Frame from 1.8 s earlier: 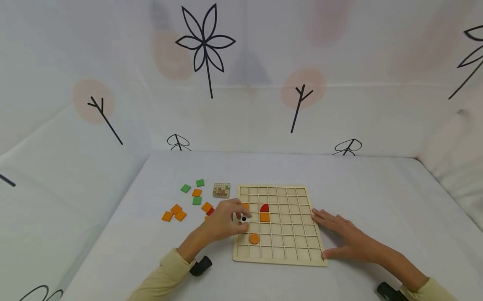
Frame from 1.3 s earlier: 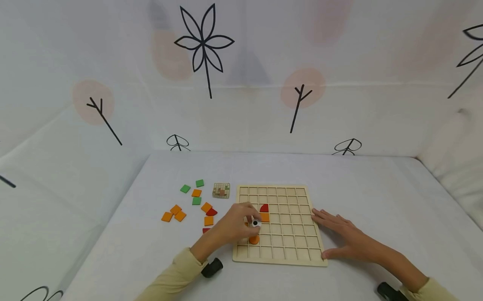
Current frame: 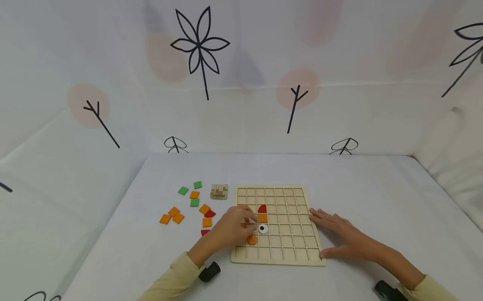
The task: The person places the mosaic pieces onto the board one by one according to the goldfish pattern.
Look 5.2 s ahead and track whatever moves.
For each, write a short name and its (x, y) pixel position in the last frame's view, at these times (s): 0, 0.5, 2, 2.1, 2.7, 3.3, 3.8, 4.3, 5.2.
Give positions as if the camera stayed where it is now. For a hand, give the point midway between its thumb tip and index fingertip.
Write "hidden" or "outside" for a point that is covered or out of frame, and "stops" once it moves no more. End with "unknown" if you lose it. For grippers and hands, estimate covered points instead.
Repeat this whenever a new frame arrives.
red quarter-circle piece: (205, 232) hidden (207, 232) (207, 232) (208, 234) (221, 232) (246, 233) (262, 238) (264, 239)
left hand: (264, 227) (230, 223) (218, 235) (218, 235) (219, 237) (232, 235) (258, 238) (274, 243) (275, 240)

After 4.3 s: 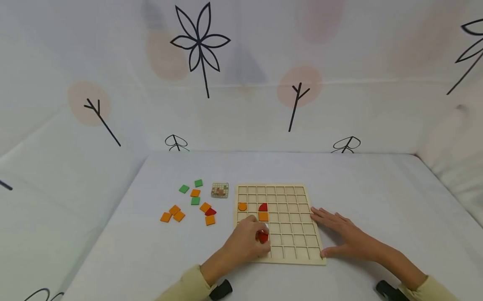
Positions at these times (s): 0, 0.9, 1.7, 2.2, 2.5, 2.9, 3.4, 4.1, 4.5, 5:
orange square tile: (165, 217) (165, 217) (165, 217) (165, 218) (165, 218) (170, 221) (172, 224) (198, 223) (217, 224) (240, 228)
left hand: (275, 242) (276, 240) (215, 224) (197, 221) (181, 219) (176, 223) (180, 226) (206, 226) (225, 228) (248, 232)

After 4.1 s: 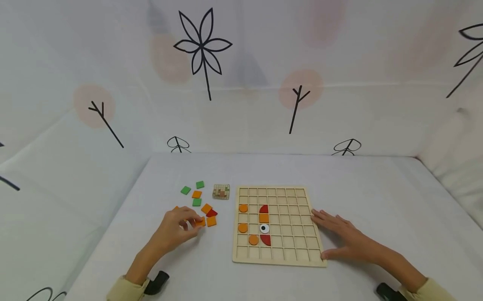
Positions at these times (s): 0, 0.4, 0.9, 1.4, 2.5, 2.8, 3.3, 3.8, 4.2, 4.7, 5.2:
orange square tile: (199, 223) (218, 224) (241, 229) (260, 235) (277, 239) stops
orange square tile: (211, 221) (211, 221) (211, 221) (211, 221) (211, 221) (211, 221) (211, 221) (211, 221) (211, 221) (214, 223) (222, 225)
left hand: (207, 226) (226, 228) (249, 233) (270, 239) (286, 244) (285, 245) (265, 233) (231, 226) (219, 226) (223, 227) (231, 228)

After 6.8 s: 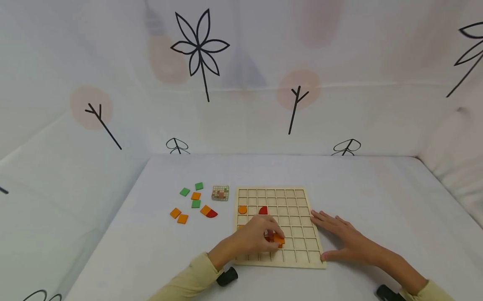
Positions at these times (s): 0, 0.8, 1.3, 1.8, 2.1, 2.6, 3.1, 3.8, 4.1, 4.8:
orange square tile: (278, 239) (288, 242) stops
left hand: (290, 244) (300, 246) (300, 247) (278, 241) (260, 236) (231, 227) (205, 223) (190, 224) (193, 225) (199, 226)

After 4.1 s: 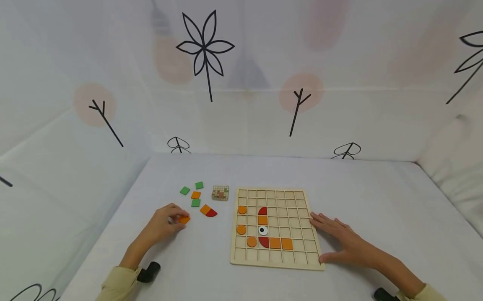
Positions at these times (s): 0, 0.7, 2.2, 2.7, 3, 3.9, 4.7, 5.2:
orange square tile: (184, 220) (190, 222) (229, 223) (251, 227) (264, 229) (273, 230) stops
left hand: (192, 223) (199, 225) (241, 226) (264, 231) (276, 233) (285, 236) (264, 229) (225, 221)

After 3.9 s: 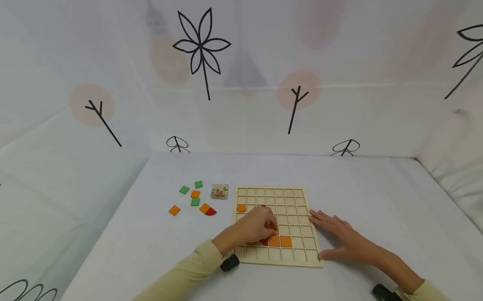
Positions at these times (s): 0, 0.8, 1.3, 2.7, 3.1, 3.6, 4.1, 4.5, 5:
orange square tile: (205, 208) (205, 208) hidden (206, 214) (215, 214) (235, 212) (258, 215) (273, 220) (283, 227)
left hand: (285, 234) (263, 227) (224, 219) (217, 217) (225, 216) (246, 216) (269, 221) (283, 225) (296, 235)

